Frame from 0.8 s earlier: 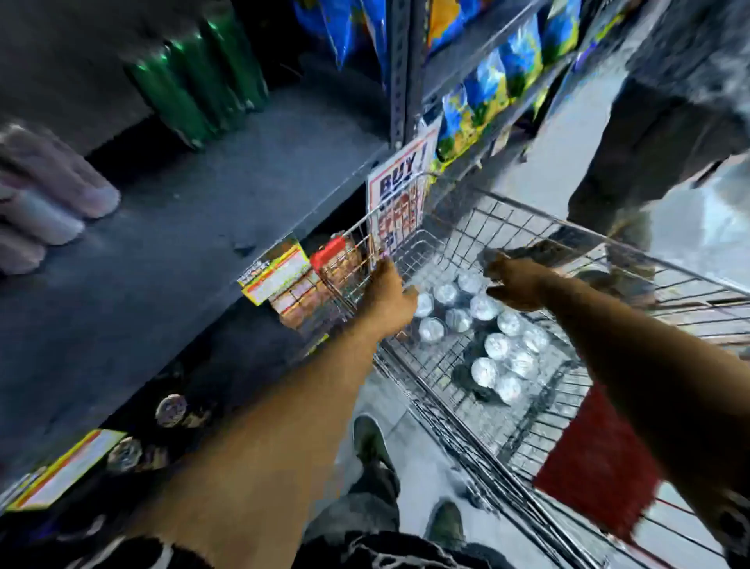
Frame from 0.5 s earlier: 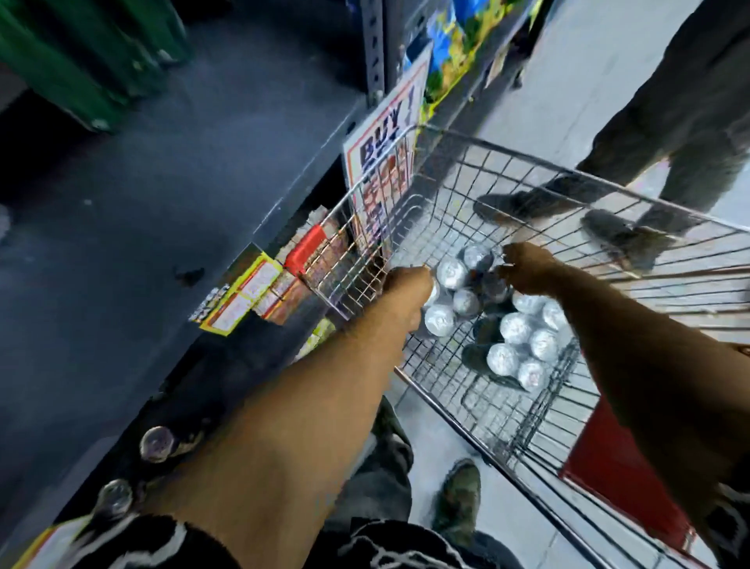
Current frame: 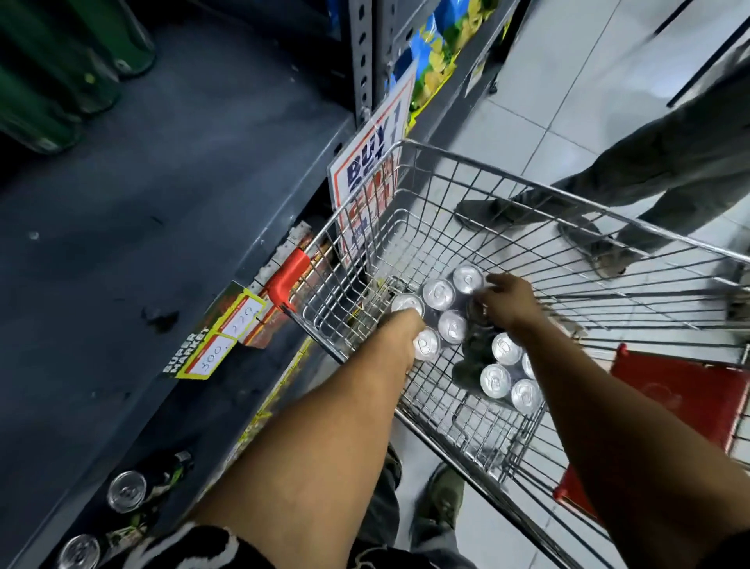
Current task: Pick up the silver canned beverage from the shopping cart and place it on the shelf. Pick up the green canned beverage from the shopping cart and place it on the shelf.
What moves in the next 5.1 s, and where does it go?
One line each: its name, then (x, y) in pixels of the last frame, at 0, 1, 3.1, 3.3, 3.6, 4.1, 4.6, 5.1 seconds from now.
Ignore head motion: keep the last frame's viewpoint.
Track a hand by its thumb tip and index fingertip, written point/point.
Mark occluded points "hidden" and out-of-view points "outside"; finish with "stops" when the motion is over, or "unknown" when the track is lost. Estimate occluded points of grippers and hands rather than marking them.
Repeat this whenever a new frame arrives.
silver six-pack of cans: (444, 312) (113, 269) (73, 302) stops
green six-pack of cans: (502, 370) (502, 370) (506, 353) (507, 352) (509, 354) (511, 347) (516, 335) (436, 203)
left hand: (429, 328)/(434, 334) outside unknown
right hand: (477, 294)/(482, 284) outside (536, 321)/(531, 300) (531, 316)/(525, 310) (532, 316)/(524, 313) (558, 324)/(557, 320) (585, 298)/(586, 307) (552, 84)/(583, 85)

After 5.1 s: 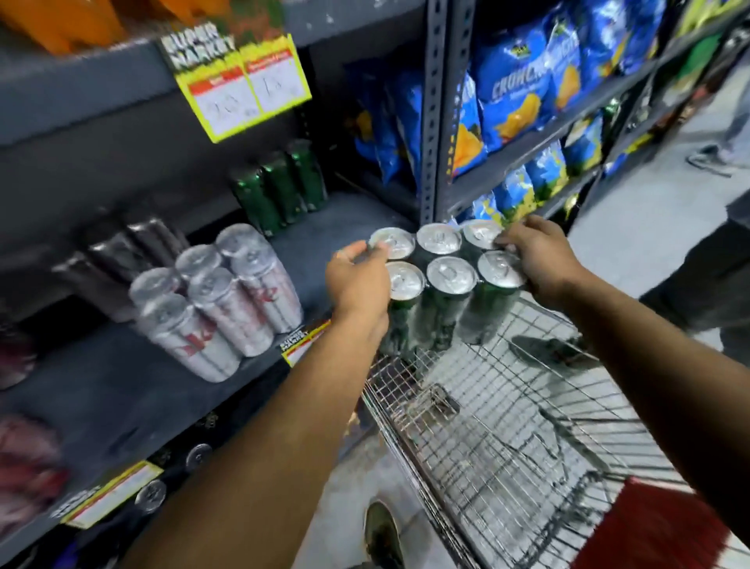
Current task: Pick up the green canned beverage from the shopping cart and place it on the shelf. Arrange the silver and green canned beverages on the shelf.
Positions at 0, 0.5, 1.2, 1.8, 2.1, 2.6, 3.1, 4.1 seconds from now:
silver six-pack of cans: (217, 303) (217, 303) (217, 303) (217, 303) (261, 284) (252, 295) (193, 322) (154, 334)
green six-pack of cans: (443, 282) (359, 216) (349, 215) (355, 218) stops
left hand: (376, 242)/(363, 241) (316, 205)/(301, 211) (319, 216)/(288, 214) (171, 284)/(128, 268) (165, 316)/(181, 335) (152, 324)/(155, 340) (89, 355)/(86, 367) (85, 282)/(44, 270)
right hand: (488, 234)/(500, 235) (380, 196)/(384, 175) (362, 186)/(373, 167) (266, 236)/(275, 220) (246, 248)/(268, 261) (224, 263)/(242, 273) (178, 286)/(199, 293) (254, 236)/(267, 218)

